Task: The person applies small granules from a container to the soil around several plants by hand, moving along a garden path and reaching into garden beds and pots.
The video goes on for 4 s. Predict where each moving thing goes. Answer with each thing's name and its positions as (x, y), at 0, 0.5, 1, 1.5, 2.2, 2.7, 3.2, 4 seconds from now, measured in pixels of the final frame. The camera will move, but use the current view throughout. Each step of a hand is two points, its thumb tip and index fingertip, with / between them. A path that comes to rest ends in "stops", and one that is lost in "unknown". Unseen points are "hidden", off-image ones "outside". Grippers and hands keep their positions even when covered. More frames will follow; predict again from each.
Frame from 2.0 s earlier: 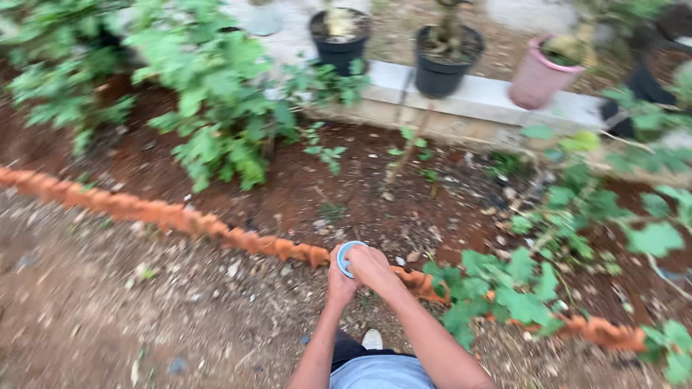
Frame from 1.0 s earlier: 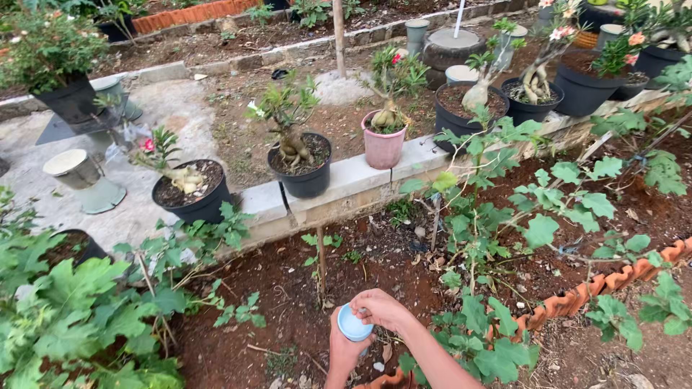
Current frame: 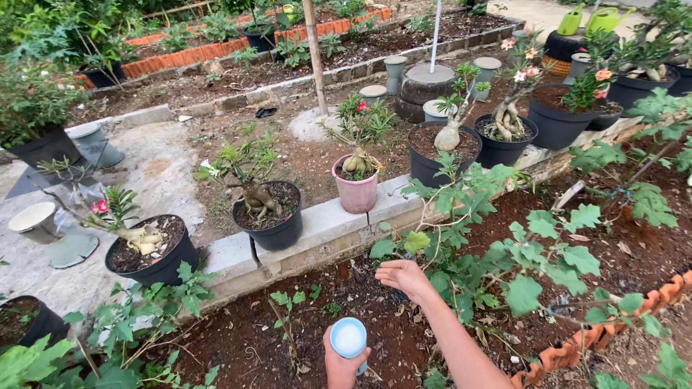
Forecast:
light blue plastic cup of white granules: (348, 338) (335, 335) (329, 344) (326, 346) (310, 351) (300, 359) (289, 365) (236, 386)
left hand: (368, 348)/(335, 324) (356, 343)/(321, 322) (350, 352)/(314, 331) (348, 353)/(314, 333) (332, 357)/(297, 340) (323, 364)/(286, 349) (311, 368)/(273, 355) (258, 388)/(220, 373)
right hand: (389, 273)/(382, 265) (376, 268)/(366, 260) (365, 263)/(356, 268) (352, 281)/(347, 275) (340, 279)/(333, 280) (325, 291)/(323, 287) (317, 292)/(309, 289) (275, 315)/(266, 308)

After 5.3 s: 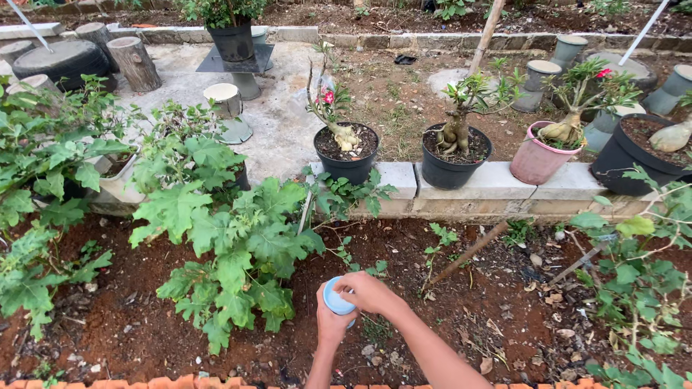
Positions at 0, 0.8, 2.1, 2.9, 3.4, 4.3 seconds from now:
light blue plastic cup of white granules: (338, 297) (366, 348) outside outside outside (238, 312)
left hand: (359, 309)/(330, 281) (394, 362)/(361, 328) outside outside outside (252, 325)/(232, 297)
right hand: (342, 297)/(337, 289) (376, 357)/(365, 351) outside outside outside (273, 271)/(277, 283)

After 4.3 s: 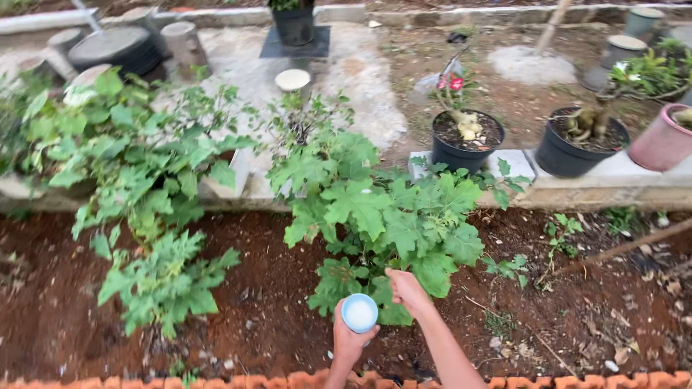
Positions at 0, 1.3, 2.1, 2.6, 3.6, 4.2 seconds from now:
light blue plastic cup of white granules: (359, 313) (353, 297) (326, 294) (310, 294) (297, 321) (306, 323)
left hand: (378, 327)/(348, 298) (369, 311)/(345, 281) (341, 305)/(319, 279) (326, 306)/(300, 282) (316, 325)/(285, 310) (325, 330)/(295, 311)
right hand: (387, 269)/(395, 282) (408, 252)/(402, 246) (383, 257)/(379, 244) (353, 246)/(350, 245) (317, 275)/(306, 270) (305, 303)/(301, 300)

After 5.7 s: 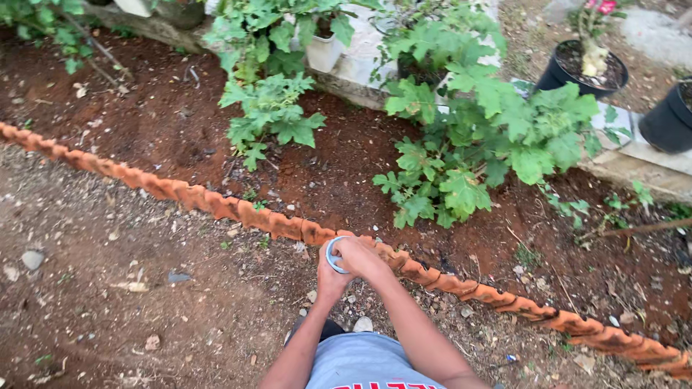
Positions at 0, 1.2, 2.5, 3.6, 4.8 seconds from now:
light blue plastic cup of white granules: (337, 255) (209, 275) (269, 182) (338, 162) (318, 149)
left hand: (363, 269)/(337, 240) (240, 263)/(195, 268) (291, 194)/(273, 170) (346, 177)/(335, 146) (327, 163)/(317, 138)
right hand: (339, 262)/(340, 258) (219, 278)/(212, 280) (274, 191)/(271, 190) (377, 140)/(374, 139) (376, 119)/(376, 121)

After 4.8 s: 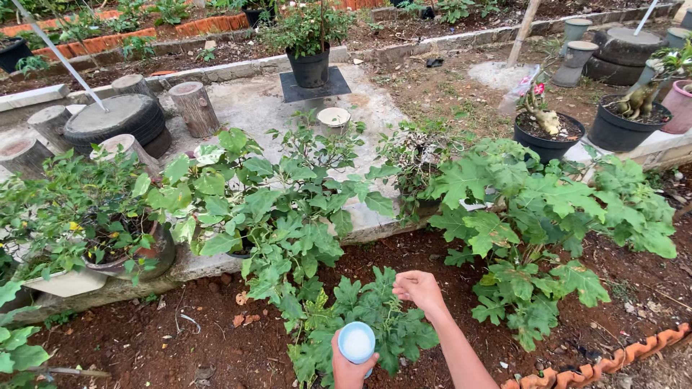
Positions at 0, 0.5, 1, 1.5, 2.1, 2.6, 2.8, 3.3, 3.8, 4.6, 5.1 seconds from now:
light blue plastic cup of white granules: (356, 343) (332, 349) (318, 354) (303, 370) (302, 371) (318, 367) (330, 374) outside outside outside outside
left hand: (377, 355)/(345, 329) (354, 357)/(315, 328) (337, 363)/(303, 337) (324, 378)/(291, 359) (327, 375)/(292, 355) (349, 374)/(313, 348) (361, 381)/(324, 357) outside/(347, 388) outside outside outside
right hand: (400, 279)/(397, 278) (377, 289)/(374, 277) (363, 292)/(348, 287) (325, 314)/(316, 314) (298, 374)/(289, 368) (324, 373)/(319, 371) (340, 382)/(329, 377) outside outside outside outside

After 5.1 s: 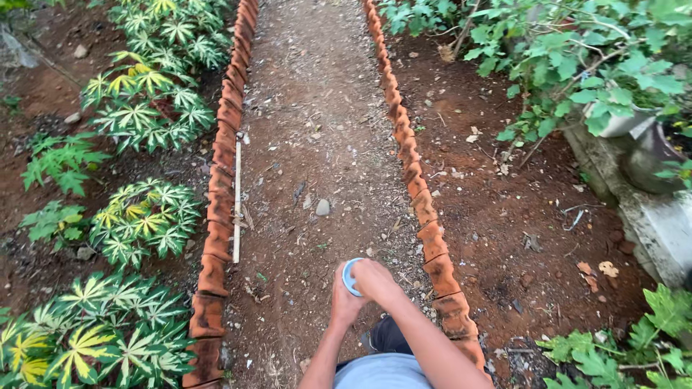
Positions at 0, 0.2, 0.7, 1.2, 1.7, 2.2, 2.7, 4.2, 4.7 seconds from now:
light blue plastic cup of white granules: (353, 278) (360, 260) (405, 223) (460, 244) (526, 308) (553, 342) (533, 304) (512, 247) (518, 255)
left hand: (377, 294)/(352, 262) (385, 274)/(358, 246) (422, 242)/(405, 209) (463, 267)/(469, 234) (514, 328)/(540, 296) (540, 364)/(569, 334) (523, 323)/(552, 295) (508, 263)/(523, 237) (511, 282)/(534, 259)
right hand: (362, 284)/(357, 282) (369, 266)/(363, 264) (403, 230)/(403, 225) (465, 241)/(463, 239) (567, 329)/(559, 327) outside outside (567, 257)/(573, 249) (512, 255)/(514, 250)

